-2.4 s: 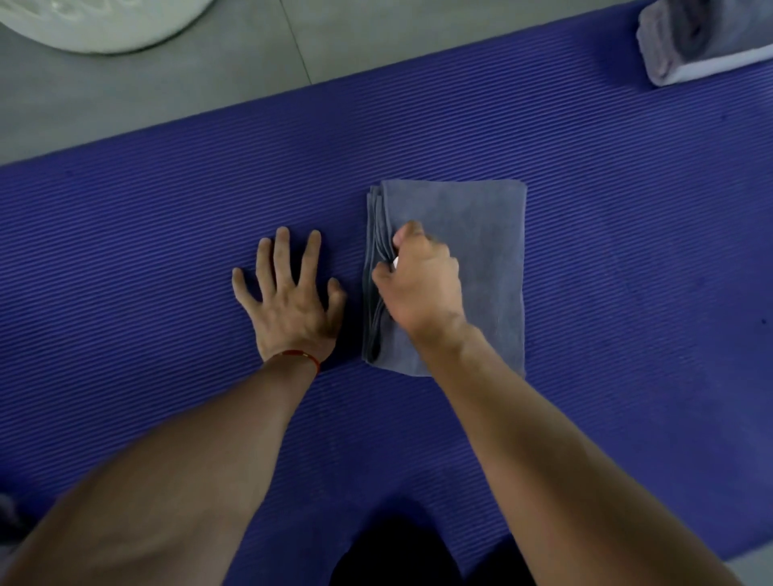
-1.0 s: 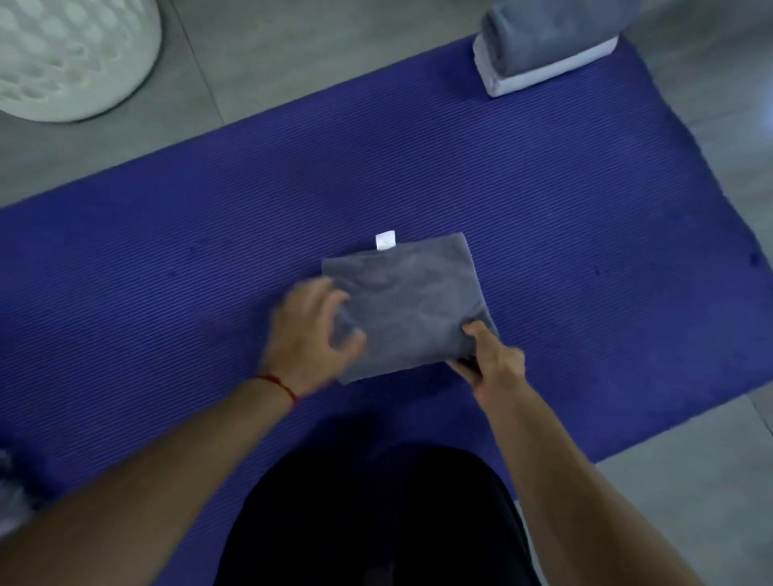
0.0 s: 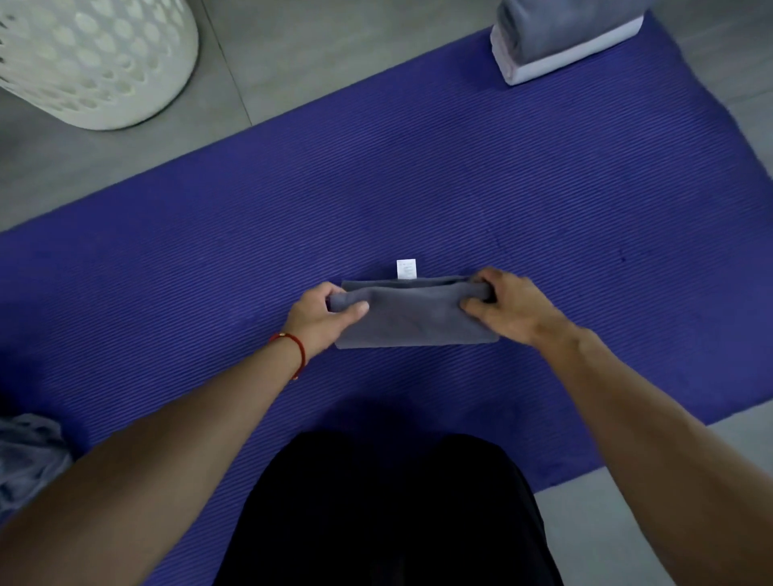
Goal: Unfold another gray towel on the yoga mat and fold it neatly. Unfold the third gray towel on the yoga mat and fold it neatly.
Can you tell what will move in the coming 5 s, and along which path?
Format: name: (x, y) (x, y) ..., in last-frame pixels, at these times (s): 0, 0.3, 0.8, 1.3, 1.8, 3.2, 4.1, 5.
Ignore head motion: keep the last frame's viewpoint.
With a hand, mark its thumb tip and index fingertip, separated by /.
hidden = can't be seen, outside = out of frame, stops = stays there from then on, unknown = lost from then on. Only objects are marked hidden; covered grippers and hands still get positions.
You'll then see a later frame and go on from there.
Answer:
folded gray towel: (414, 314) (413, 302) (416, 301) (421, 308) (425, 306) (406, 120) (407, 104) (407, 104)
left hand: (366, 304)/(351, 304) (365, 276)/(347, 284) (366, 281)/(345, 265) (406, 309)/(406, 271) (403, 313)/(406, 271) (315, 203)/(307, 179) (315, 198)/(307, 171) (311, 359)/(313, 324)
right hand: (463, 299)/(468, 292) (468, 276)/(485, 282) (466, 274)/(494, 279) (434, 297)/(458, 265) (451, 278)/(464, 290) (432, 72)/(434, 55) (387, 218)/(395, 176) (369, 354)/(385, 313)

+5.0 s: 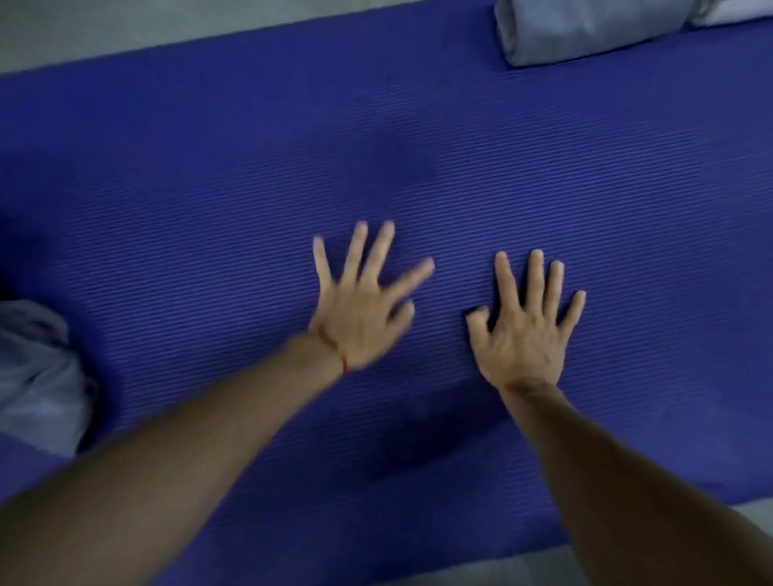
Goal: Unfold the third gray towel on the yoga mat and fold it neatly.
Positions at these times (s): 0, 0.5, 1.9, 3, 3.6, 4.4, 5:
gray towel with white logo: hidden outside (218, 501) (318, 427) (321, 499) (266, 487) (302, 495)
crumpled gray towel: hidden outside outside (161, 335) (194, 369) outside outside
left hand: (412, 300)/(423, 255) (369, 420)/(372, 364) outside (172, 441)/(199, 379) (48, 527)/(48, 523) outside (123, 448)/(68, 408)
right hand: (481, 307)/(508, 261) (383, 416)/(397, 362) (340, 498)/(328, 541) (423, 398)/(366, 419) (143, 504)/(110, 433) (216, 459)/(195, 438) (350, 520)/(395, 529)

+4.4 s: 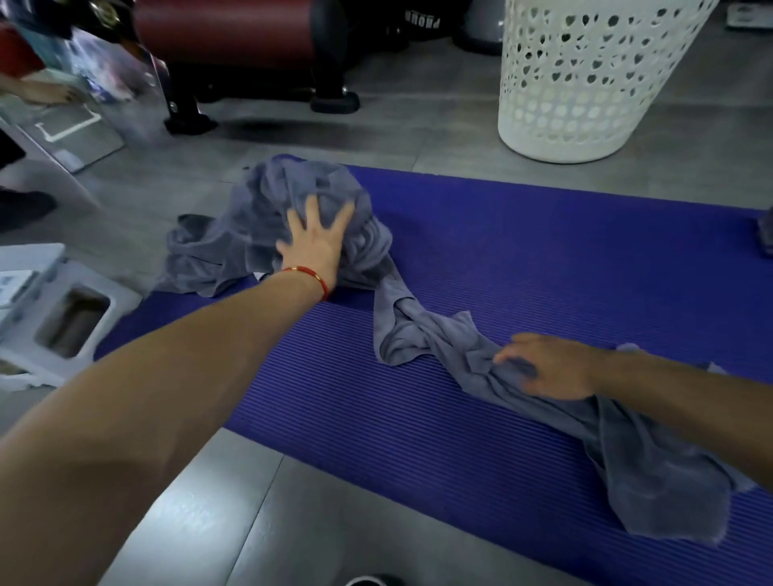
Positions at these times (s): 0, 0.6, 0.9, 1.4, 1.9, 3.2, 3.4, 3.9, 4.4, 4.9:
gray towel with white logo: (562, 405) (575, 431) (588, 437) (608, 437) (668, 460) outside outside outside outside outside
crumpled gray towel: (312, 217) (322, 268) stops
left hand: (328, 264)/(345, 203) (426, 362)/(398, 328) (459, 369)/(447, 369) (468, 398)/(486, 388) (522, 399)/(552, 377) outside outside outside outside outside
right hand: (515, 382)/(494, 369) (593, 479)/(640, 499) (549, 375)/(552, 387) (538, 331)/(524, 356) outside/(754, 460) outside outside outside outside outside

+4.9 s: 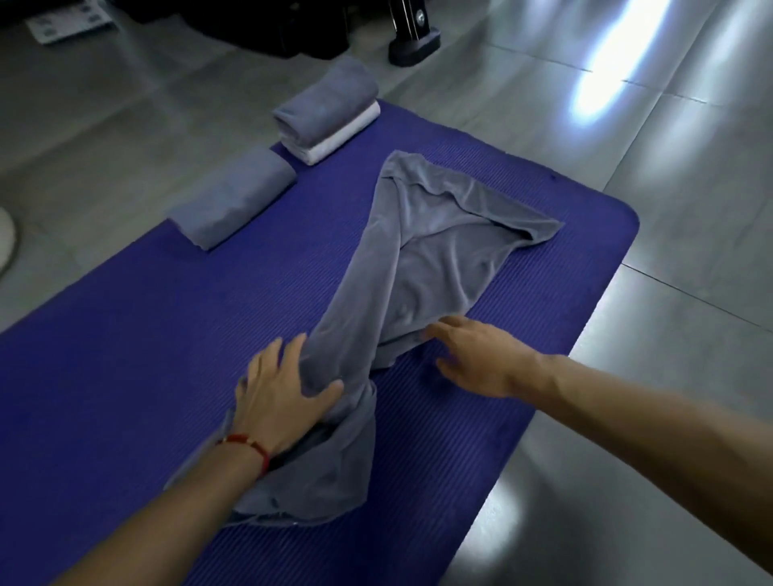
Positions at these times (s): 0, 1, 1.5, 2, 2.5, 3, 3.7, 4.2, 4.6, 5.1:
gray towel with white logo: (356, 326) (344, 301) (312, 321) (309, 359) (302, 369) (324, 380) (288, 400) (224, 513) (226, 516) (162, 544)
left hand: (345, 382)/(302, 334) (121, 448)/(103, 435) (171, 535)/(177, 513) outside outside (91, 494)/(71, 500) outside outside outside outside
right hand: (439, 357)/(420, 329) (367, 435)/(332, 407) (335, 436)/(289, 383) (279, 472)/(275, 441) (305, 550)/(293, 517) (324, 572)/(321, 563) (269, 542)/(259, 529) outside (3, 520)/outside outside

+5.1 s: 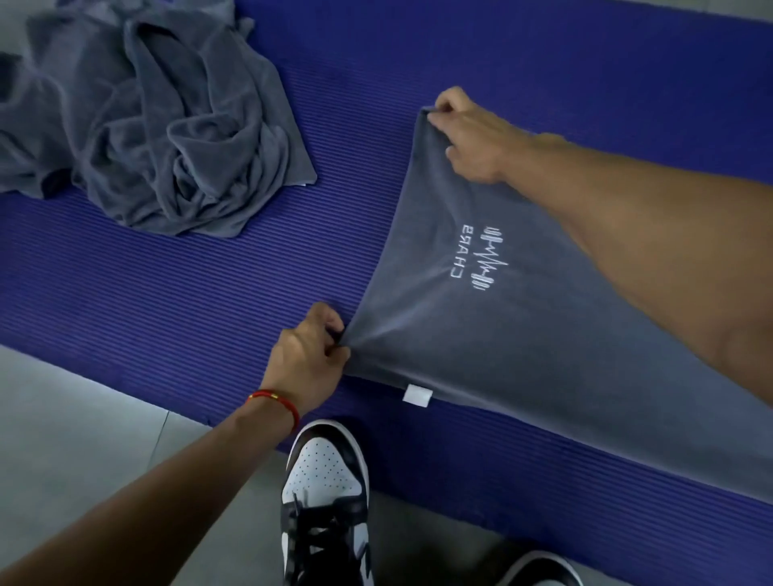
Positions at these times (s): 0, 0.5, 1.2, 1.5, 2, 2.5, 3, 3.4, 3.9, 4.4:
gray towel with white logo: (592, 320) (756, 324) (703, 325) (703, 306) (691, 304) (673, 310) (667, 319) (677, 337) (728, 325) (757, 330)
left hand: (342, 347)/(339, 330) (469, 392)/(481, 355) (648, 424)/(638, 420) (648, 395)/(634, 393) (652, 420)/(638, 403) (576, 426)/(645, 414) (637, 470)/(645, 476) outside outside outside
right hand: (452, 149)/(444, 136) (558, 285)/(538, 245) outside outside outside outside outside outside outside outside

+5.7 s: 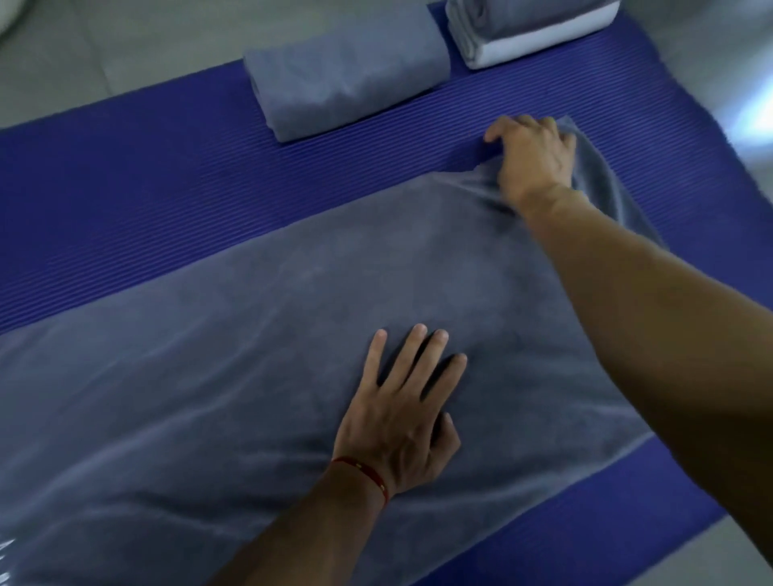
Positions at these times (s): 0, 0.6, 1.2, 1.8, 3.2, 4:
gray towel with white logo: (320, 375) (336, 358) (319, 392) (319, 392) (249, 452) (339, 410)
left hand: (440, 416)/(449, 356) (442, 413)/(450, 354) (435, 410)/(452, 343) outside/(4, 566) outside outside
right hand: (511, 145)/(494, 130) (543, 146)/(558, 105) (511, 358)/(556, 328) outside/(178, 519) outside outside

